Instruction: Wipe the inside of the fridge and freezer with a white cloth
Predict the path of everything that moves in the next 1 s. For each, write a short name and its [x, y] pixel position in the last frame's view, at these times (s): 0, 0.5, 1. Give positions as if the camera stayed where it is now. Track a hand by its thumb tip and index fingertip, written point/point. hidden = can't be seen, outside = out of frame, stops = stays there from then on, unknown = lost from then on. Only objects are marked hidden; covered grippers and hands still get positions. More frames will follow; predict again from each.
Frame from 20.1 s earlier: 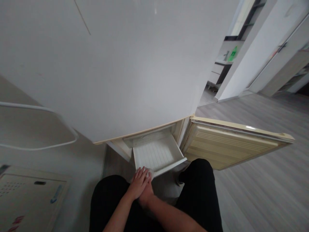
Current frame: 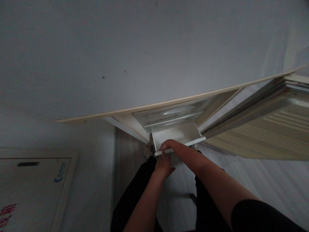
white cloth: hidden [189, 132] [158, 153]
left hand: [173, 170]/[169, 157] [178, 169]/[175, 157] [161, 174]/[163, 169]

